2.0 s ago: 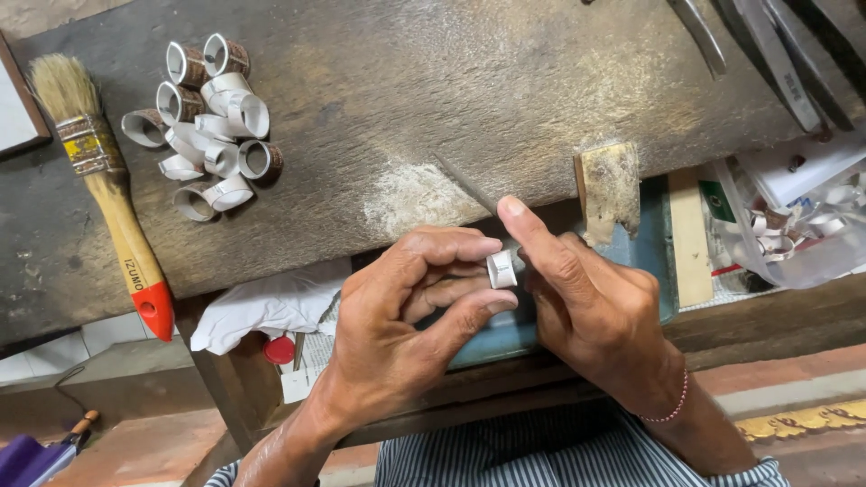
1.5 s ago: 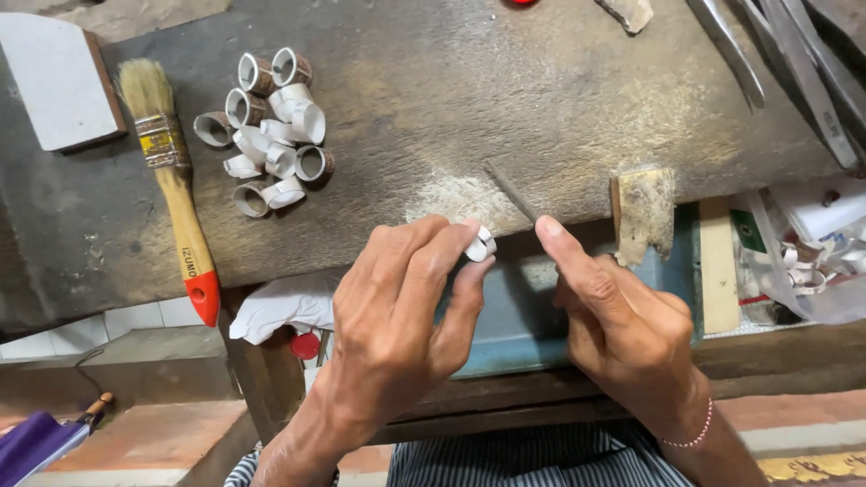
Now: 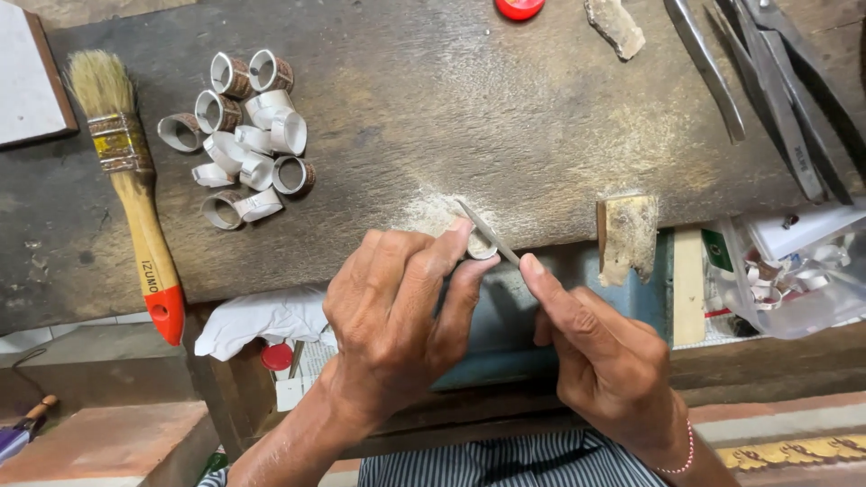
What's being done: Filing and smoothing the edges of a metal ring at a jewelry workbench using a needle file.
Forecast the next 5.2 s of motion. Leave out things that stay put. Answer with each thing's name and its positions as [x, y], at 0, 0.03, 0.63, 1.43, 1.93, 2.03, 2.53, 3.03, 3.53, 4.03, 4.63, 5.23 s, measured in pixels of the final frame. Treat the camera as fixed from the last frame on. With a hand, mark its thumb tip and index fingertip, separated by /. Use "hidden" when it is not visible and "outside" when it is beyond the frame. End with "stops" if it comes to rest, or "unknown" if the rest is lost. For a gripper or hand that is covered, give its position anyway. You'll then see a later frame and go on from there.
silver metal ring: [482, 245] [482, 245] [478, 242] [448, 230] stops
needle file with red handle: [503, 249] [505, 250] [507, 265] [499, 250] [496, 263] [494, 262] [482, 251] [490, 258] [460, 227] [491, 255] [496, 249] [484, 224]
left hand: [483, 250]/[465, 232] [483, 250]/[466, 233] [474, 257]/[459, 236] [459, 250]/[433, 220] [442, 248]/[432, 226] [440, 248]/[430, 225] [436, 241]/[429, 229] [445, 246]/[432, 228] [448, 240]/[437, 238] [445, 246]/[433, 234] [443, 243]/[432, 236] [445, 248]/[430, 241]
right hand: [550, 311]/[533, 266] [550, 312]/[534, 267] [564, 317]/[536, 281] [547, 310]/[528, 264] [554, 325]/[522, 276] [540, 325]/[521, 277] [531, 299]/[509, 263] [540, 312]/[521, 271] [534, 284]/[493, 246] [553, 309]/[518, 271] [558, 305]/[526, 261] [541, 277]/[514, 236]

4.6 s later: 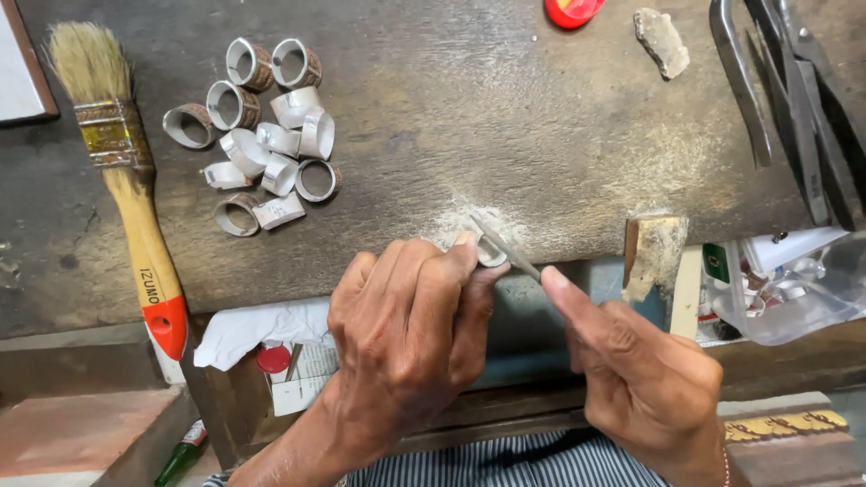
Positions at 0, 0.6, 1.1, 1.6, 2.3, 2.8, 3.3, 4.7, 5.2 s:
needle file with red handle: [524, 264] [515, 239] [484, 235] [506, 252] [503, 254] [526, 274] [531, 255] [506, 251] [521, 266]
right hand: [586, 323]/[557, 278] [573, 295]/[549, 254] [563, 284]/[523, 249] [576, 305]/[533, 265] [570, 300]/[534, 263] [585, 319]/[557, 283] [599, 306]/[566, 268] [562, 302]/[533, 262] [573, 313]/[546, 274]

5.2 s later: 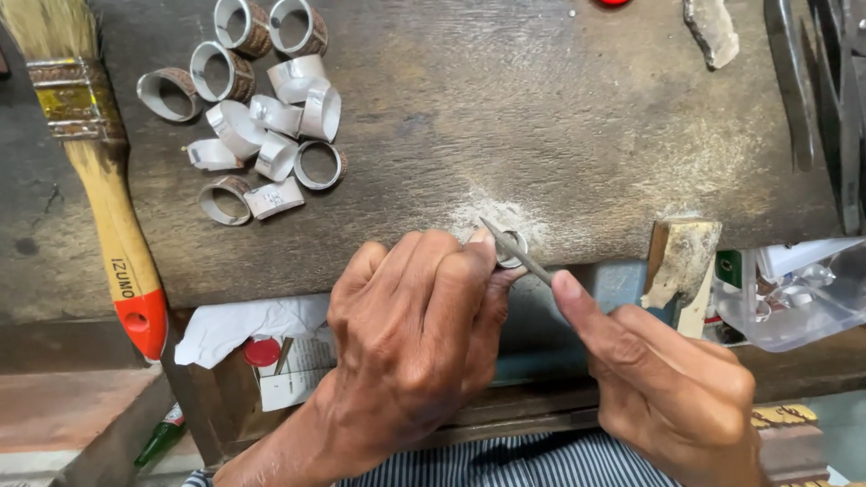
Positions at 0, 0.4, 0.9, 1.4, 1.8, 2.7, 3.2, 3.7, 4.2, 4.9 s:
needle file with red handle: [534, 268] [541, 272] [535, 260] [537, 253] [504, 236] [513, 229] [507, 230] [515, 225] [532, 247] [541, 257]
left hand: [503, 272]/[485, 255] [509, 276]/[482, 268] [513, 273]/[484, 264] [512, 279]/[482, 271] [511, 271]/[484, 263] [518, 274]/[489, 274] [511, 276]/[491, 274] [515, 271]/[495, 271] [522, 275]/[496, 273] [521, 275]/[494, 274]
right hand: [587, 320]/[563, 279] [612, 327]/[576, 289] [606, 315]/[575, 273] [604, 313]/[573, 272] [577, 296]/[546, 257] [594, 290]/[547, 251] [591, 290]/[546, 248] [595, 289]/[557, 249] [610, 308]/[569, 267] [608, 313]/[574, 278]

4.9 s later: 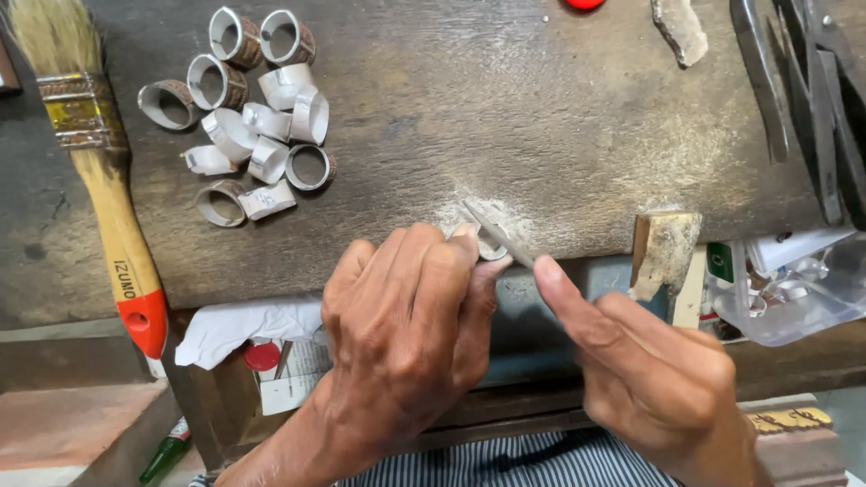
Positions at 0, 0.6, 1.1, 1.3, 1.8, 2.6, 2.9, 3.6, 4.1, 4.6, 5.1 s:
silver metal ring: [492, 245] [496, 248] [491, 245] [510, 263] [568, 333] [585, 337] [584, 335] [559, 317] [559, 316] [547, 299] [551, 299]
needle file with red handle: [518, 252] [494, 231] [482, 212] [550, 224] [585, 292] [586, 292] [583, 294] [589, 310] [572, 311] [544, 244] [533, 246]
left hand: [490, 263]/[469, 265] [493, 260]/[472, 266] [491, 264]/[468, 271] [511, 285]/[483, 278] [578, 373]/[569, 342] [598, 384]/[580, 339] [600, 378]/[581, 335] [562, 352]/[557, 300] [570, 346]/[563, 304] [544, 326]/[541, 277] [544, 325]/[542, 272]
right hand: [584, 304]/[548, 269] [575, 281]/[526, 246] [568, 268]/[513, 227] [604, 294]/[586, 239] [590, 331]/[585, 303] [589, 324]/[579, 302] [591, 327]/[582, 303] [582, 325]/[595, 311] [578, 331]/[590, 315] [569, 314]/[579, 270] [566, 316]/[572, 267]

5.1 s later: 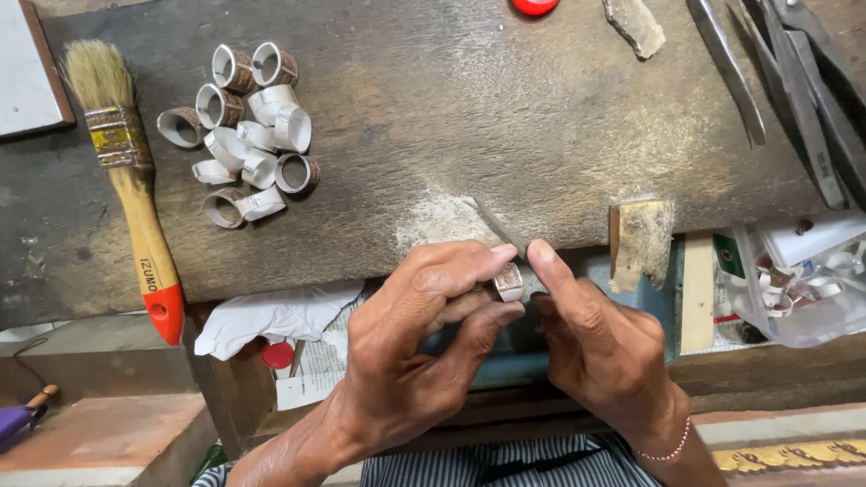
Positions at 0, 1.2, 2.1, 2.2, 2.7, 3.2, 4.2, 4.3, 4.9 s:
silver metal ring: [509, 283] [511, 287] [510, 288] [508, 290] hidden hidden [465, 243] stops
needle file with red handle: [511, 239] [493, 234] [494, 234] [494, 235] [518, 241] [518, 244] stops
left hand: [505, 308]/[497, 256] [508, 312]/[492, 250] [500, 308]/[496, 254] [495, 305]/[501, 266] [456, 279]/[480, 264] [473, 257]/[472, 235] [474, 267]/[453, 228] [464, 261]/[452, 232] [469, 258]/[454, 232]
right hand: [548, 307]/[548, 258] [545, 299]/[538, 258] [547, 302]/[539, 258] [552, 302]/[539, 259] [550, 300]/[545, 260] [548, 299]/[544, 261] [556, 305]/[544, 264] [555, 305]/[544, 262] [570, 303]/[544, 267]

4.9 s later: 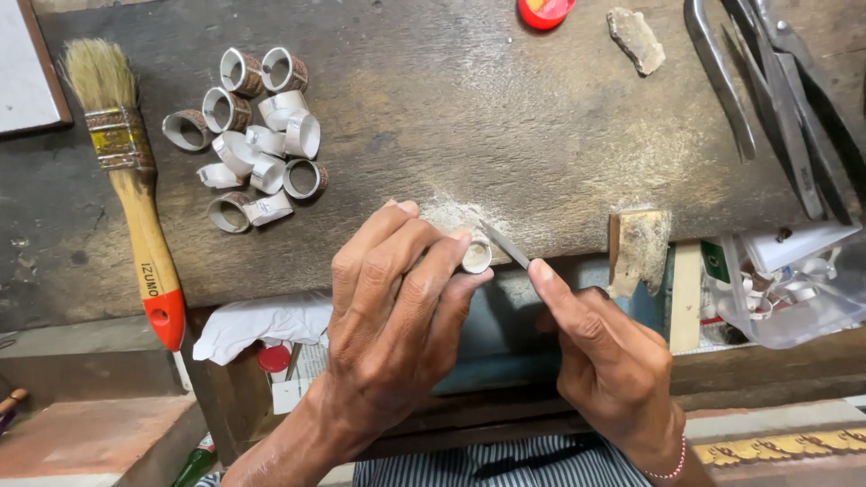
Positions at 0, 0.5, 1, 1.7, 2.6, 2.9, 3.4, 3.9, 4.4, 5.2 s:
needle file with red handle: [518, 256] [516, 255] [514, 269] [498, 256] [505, 238] [510, 265] [517, 276] [517, 280] [520, 274] [515, 257]
left hand: [477, 266]/[462, 240] [476, 263]/[461, 236] [485, 263]/[465, 241] [477, 265]/[470, 246] [491, 269]/[469, 247] [490, 260]/[469, 252] [484, 263]/[466, 255] [486, 266]/[466, 256] [486, 266]/[466, 256] [495, 267]/[472, 248]
right hand: [569, 308]/[544, 274] [554, 317]/[541, 273] [558, 326]/[538, 286] [542, 306]/[527, 271] [556, 297]/[536, 252] [563, 313]/[539, 280] [559, 324]/[545, 288] [563, 331]/[549, 294] [568, 322]/[549, 287] [560, 314]/[541, 270]

